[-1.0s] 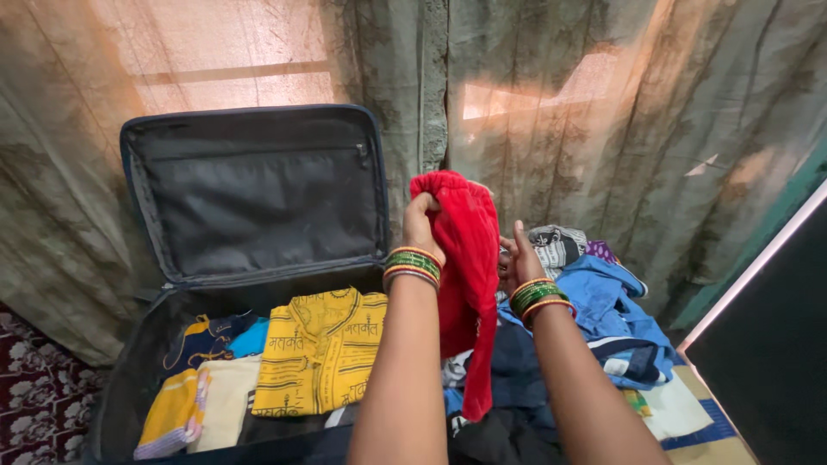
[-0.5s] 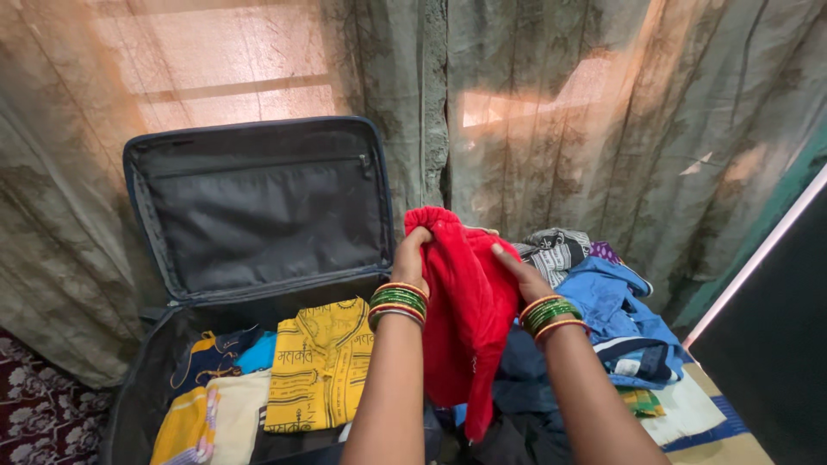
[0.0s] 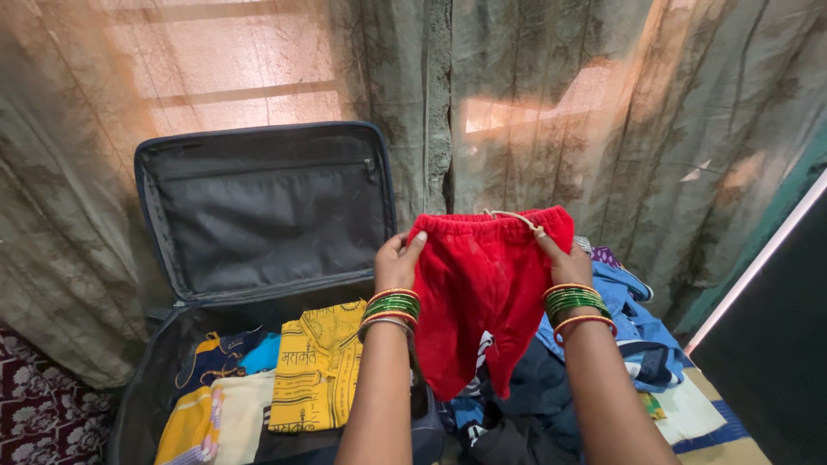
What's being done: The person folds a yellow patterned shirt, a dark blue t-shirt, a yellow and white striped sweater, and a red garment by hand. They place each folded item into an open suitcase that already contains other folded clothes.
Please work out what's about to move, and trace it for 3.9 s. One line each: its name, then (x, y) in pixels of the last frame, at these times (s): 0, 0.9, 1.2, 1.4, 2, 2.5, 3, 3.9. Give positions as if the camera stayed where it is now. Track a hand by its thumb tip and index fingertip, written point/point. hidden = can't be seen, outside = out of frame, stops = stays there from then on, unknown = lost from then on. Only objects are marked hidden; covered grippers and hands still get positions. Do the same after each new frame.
red drawstring pants: (483, 287) (494, 302) (491, 306) (490, 305) (479, 311) (487, 306) (460, 301) (490, 306)
left hand: (422, 234)/(421, 235) (458, 256)/(454, 247) (449, 259)/(447, 248) (453, 256)/(451, 238) (459, 252)/(449, 247) (486, 242)/(471, 231) (457, 242)/(454, 227) (437, 240)/(435, 233)
right hand: (541, 231)/(539, 230) (550, 217)/(547, 215) (549, 223)/(548, 223) (545, 224)/(543, 223) (498, 249)/(502, 249) (506, 217)/(494, 224) (508, 218)/(485, 226) (518, 233)/(519, 231)

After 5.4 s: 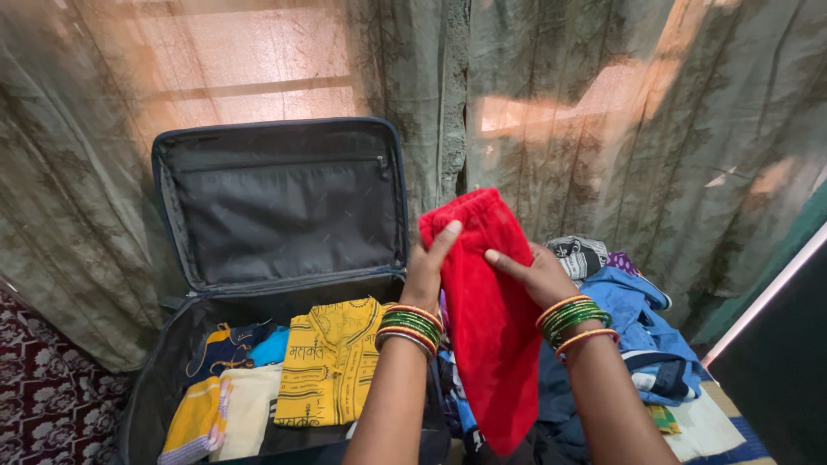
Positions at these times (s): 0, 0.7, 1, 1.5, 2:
red drawstring pants: (491, 316) (476, 310) (479, 321) (471, 311) (478, 321)
left hand: (453, 225)/(456, 210) (457, 257)/(457, 252) (448, 247)/(448, 249) (441, 250)/(422, 242) (435, 253)/(434, 244)
right hand: (491, 256)/(487, 250) (491, 263)/(480, 259) (493, 263)/(485, 261) (498, 262)/(491, 261) (506, 257)/(521, 252)

